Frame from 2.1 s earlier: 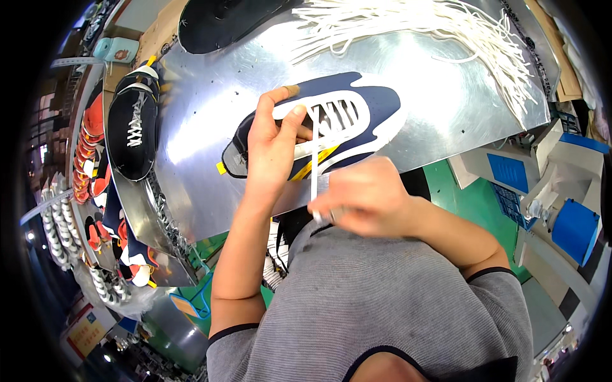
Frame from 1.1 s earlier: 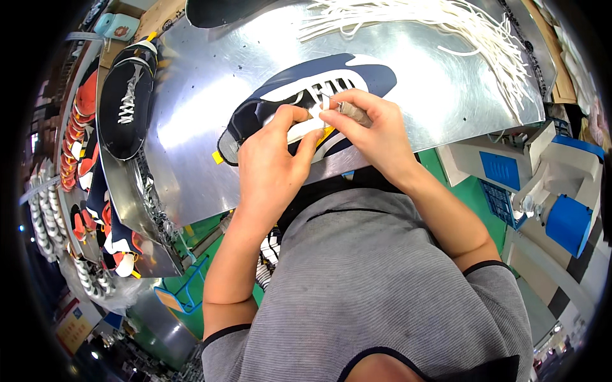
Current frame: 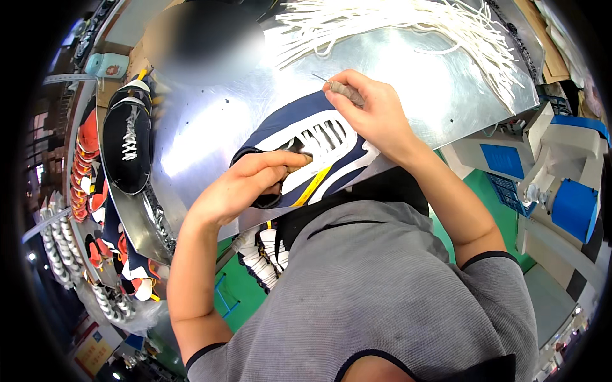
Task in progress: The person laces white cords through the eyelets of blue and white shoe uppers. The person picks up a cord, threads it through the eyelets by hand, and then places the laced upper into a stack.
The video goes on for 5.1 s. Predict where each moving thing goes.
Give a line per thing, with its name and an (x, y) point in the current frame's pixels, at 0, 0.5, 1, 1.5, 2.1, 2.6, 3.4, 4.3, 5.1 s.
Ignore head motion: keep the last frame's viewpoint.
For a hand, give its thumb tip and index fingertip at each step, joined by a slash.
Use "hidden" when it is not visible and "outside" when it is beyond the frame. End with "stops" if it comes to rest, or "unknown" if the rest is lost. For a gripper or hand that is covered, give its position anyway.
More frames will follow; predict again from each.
navy and white shoe upper: (306, 153) (303, 152) (303, 145) (148, 163) (130, 155) stops
navy and white shoe upper: (202, 43) (202, 43) (202, 43) (202, 43) (202, 43) (219, 29) (189, 112) (237, 153) (229, 149)
stack of black-lined shoe uppers: hidden hidden outside outside outside (240, 8) (205, 76) (196, 88) (196, 88)
awl with wrapped handle: (345, 92) (338, 111) (367, 107) (307, 93) outside outside hidden (292, 100) (300, 133)
white lace: (321, 139) (318, 146) (333, 136) (229, 136) (130, 149) stops
white lace: hidden hidden hidden hidden hidden hidden hidden (295, 147) (293, 165)
left hand: (289, 169)/(306, 164) (288, 179)/(295, 169) (268, 206)/(253, 192) (150, 183)/(139, 167) (252, 52)/(226, 28) (287, 3)/(264, 7) (213, 48)/(216, 65) (202, 199)/(181, 184) (249, 134)/(276, 130)
right hand: (331, 97)/(332, 91) (333, 120)/(336, 111) (347, 113)/(350, 103) (298, 103)/(304, 102) outside (339, 17)/(342, 14) outside (275, 108)/(276, 113) (272, 142)/(279, 148)

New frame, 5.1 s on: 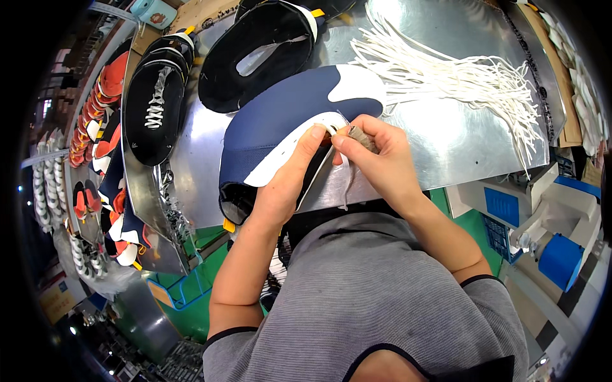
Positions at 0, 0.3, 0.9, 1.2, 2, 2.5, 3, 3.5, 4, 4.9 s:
navy and white shoe upper: (296, 134) (293, 140) (286, 160) (284, 149) (294, 118) (304, 145) (299, 151) (308, 148) stops
awl with wrapped handle: (361, 139) (359, 155) (386, 117) (397, 103) (357, 144) (414, 194) (347, 113) (365, 163) (360, 161) (366, 158)
white lace: (347, 167) (338, 168) (334, 182) (326, 177) (337, 142) (379, 187) (340, 151) (348, 131) (349, 127) (354, 128)
left hand: (314, 125)/(336, 129) (311, 136)/(317, 131) (316, 152)/(318, 140) (298, 149)/(306, 142) (307, 152)/(303, 138) (307, 167)/(302, 151) (335, 160)/(326, 152) (338, 139)/(328, 143) (338, 138)/(325, 145) (341, 144)/(327, 141)
right hand: (334, 140)/(337, 148) (337, 150)/(342, 149) (329, 144)/(336, 133) (373, 117)/(377, 90) (333, 156)/(340, 159) (391, 206)/(390, 197) (329, 124)/(330, 112) (363, 160)/(366, 161) (361, 158)/(366, 158) (363, 161)/(371, 154)

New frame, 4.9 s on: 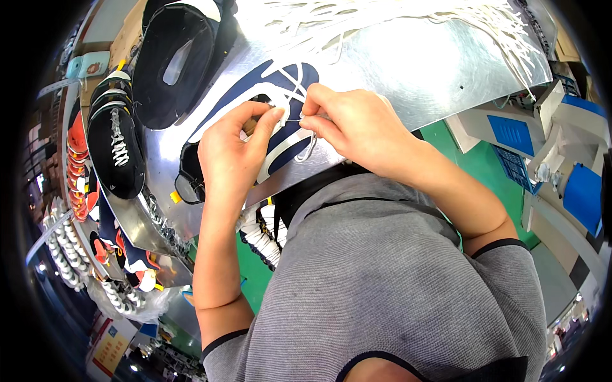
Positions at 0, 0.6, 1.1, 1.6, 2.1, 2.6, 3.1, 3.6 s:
navy and white shoe upper: (253, 124) (252, 126) (257, 126) (255, 137) (247, 148) (236, 136) (250, 128) (250, 126)
awl with wrapped handle: (311, 118) (323, 114) (305, 119) (291, 117) (306, 96) (326, 70) (340, 69) (343, 72)
white lace: (290, 90) (281, 91) (281, 87) (272, 99) (309, 134) (287, 163) (290, 147) (284, 143)
left hand: (278, 114)/(267, 115) (279, 116)/(265, 119) (281, 118)/(271, 122) (280, 135)/(276, 119) (269, 150)/(265, 133) (255, 141)/(268, 139) (242, 123)/(244, 120) (232, 132)/(234, 129)
right hand: (306, 124)/(316, 112) (311, 117)/(320, 105) (308, 125)/(317, 115) (302, 124)/(306, 109) (332, 130)/(329, 107) (288, 99)/(301, 55) (305, 82)/(322, 64) (305, 86)/(321, 68)

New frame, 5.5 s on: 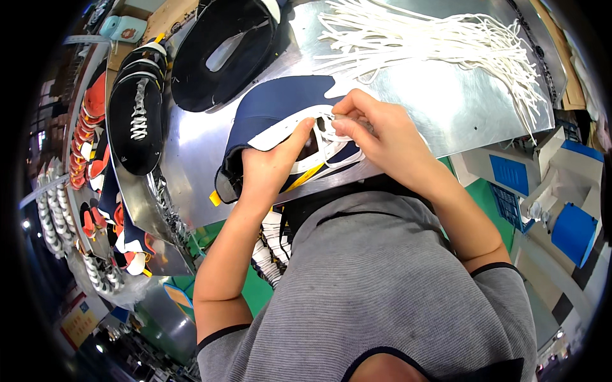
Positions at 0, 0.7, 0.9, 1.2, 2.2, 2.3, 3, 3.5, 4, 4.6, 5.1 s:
navy and white shoe upper: (292, 134) (296, 134) (293, 141) (303, 144) (300, 135) (300, 133) (301, 143) (309, 145) (293, 150) (304, 139) (304, 133)
awl with wrapped handle: (352, 119) (321, 98) (312, 93) (320, 109) (344, 162) (348, 161) (351, 143) (362, 56) (331, 116) (352, 117) (368, 118)
white lace: (327, 138) (337, 137) (331, 141) (255, 135) (327, 132) (327, 131) (335, 165) (328, 129) (327, 148) (327, 137) (328, 129)
left hand: (311, 122)/(305, 113) (306, 130)/(310, 129) (307, 128)/(302, 110) (161, 214)/(168, 188) (313, 155)/(295, 140) (317, 156)/(296, 146) (325, 174)/(315, 174) (329, 178)/(301, 144) (309, 143)/(287, 129) (303, 152)/(294, 130) (274, 141)/(261, 119)
right hand: (334, 125)/(338, 111) (337, 93)/(333, 91) (320, 98)/(316, 92) (325, 85)/(328, 84) (343, 166)/(347, 157) (345, 164)/(350, 156) (343, 153)/(341, 143) (324, 88)/(319, 89) (315, 130)/(316, 115) (316, 148)/(318, 134) (357, 127)/(362, 112)

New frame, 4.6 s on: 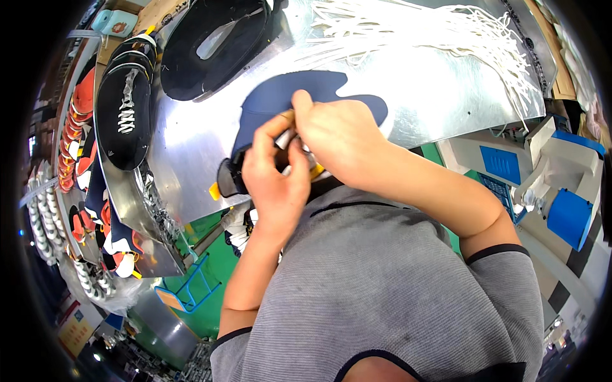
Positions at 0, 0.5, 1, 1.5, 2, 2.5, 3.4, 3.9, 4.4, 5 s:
navy and white shoe upper: (295, 124) (294, 119) (270, 100) (287, 90) (287, 103) (292, 105) (295, 101) (295, 114) (290, 117) (297, 121)
awl with wrapped handle: (343, 100) (358, 102) (353, 98) (348, 95) (342, 91) (391, 70) (355, 120) hidden hidden (325, 114)
white lace: (318, 121) (318, 114) (313, 126) (326, 109) (314, 95) (332, 84) (325, 79) (316, 98) (309, 129) (327, 143)
left hand: (293, 138)/(284, 114) (263, 127)/(250, 105) (287, 119)/(277, 113) (305, 123)/(295, 116) (307, 127)/(297, 105) (308, 124)/(300, 110) (321, 119)/(302, 116) (315, 132)/(311, 127) (311, 142)/(311, 134) (316, 148)/(321, 139)
right hand: (306, 133)/(309, 119) (348, 111)/(352, 96) (358, 215)/(332, 199) (329, 153)/(325, 151) (331, 96)/(328, 83) (357, 78)/(349, 66) (352, 120)/(358, 119) (334, 126)/(344, 115) (332, 126)/(327, 113) (334, 131)/(329, 120)

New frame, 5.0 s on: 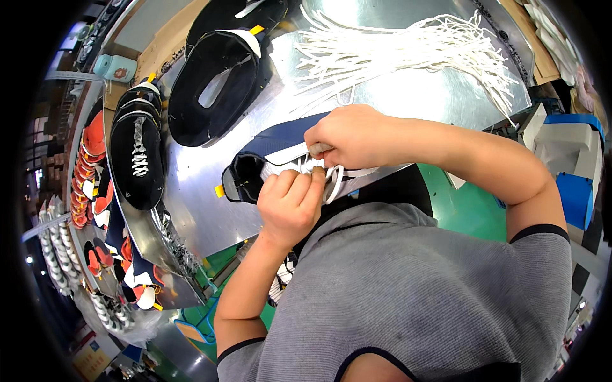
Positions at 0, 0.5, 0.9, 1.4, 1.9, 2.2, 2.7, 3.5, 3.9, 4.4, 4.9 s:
navy and white shoe upper: (296, 158) (311, 150) (300, 160) (297, 159) (301, 159) (301, 156) (303, 154) (303, 145) (298, 148) (299, 145) (298, 152)
awl with wrapped handle: (320, 148) (324, 130) (327, 115) (349, 134) (358, 124) (364, 118) (323, 157) (367, 161) (342, 149) (348, 167) (373, 141)
white lace: (325, 175) (324, 161) (322, 151) (328, 155) (324, 153) (321, 153) (310, 149) (320, 147) (314, 139) (317, 132) (317, 141)
left hand: (316, 180)/(319, 172) (324, 181)/(322, 172) (305, 147)/(279, 130) (310, 150)/(289, 136) (299, 157)/(293, 139) (300, 156)/(283, 133) (314, 156)/(294, 123) (307, 181)/(287, 156) (312, 172)/(299, 162) (314, 166)/(299, 161) (308, 176)/(300, 164)

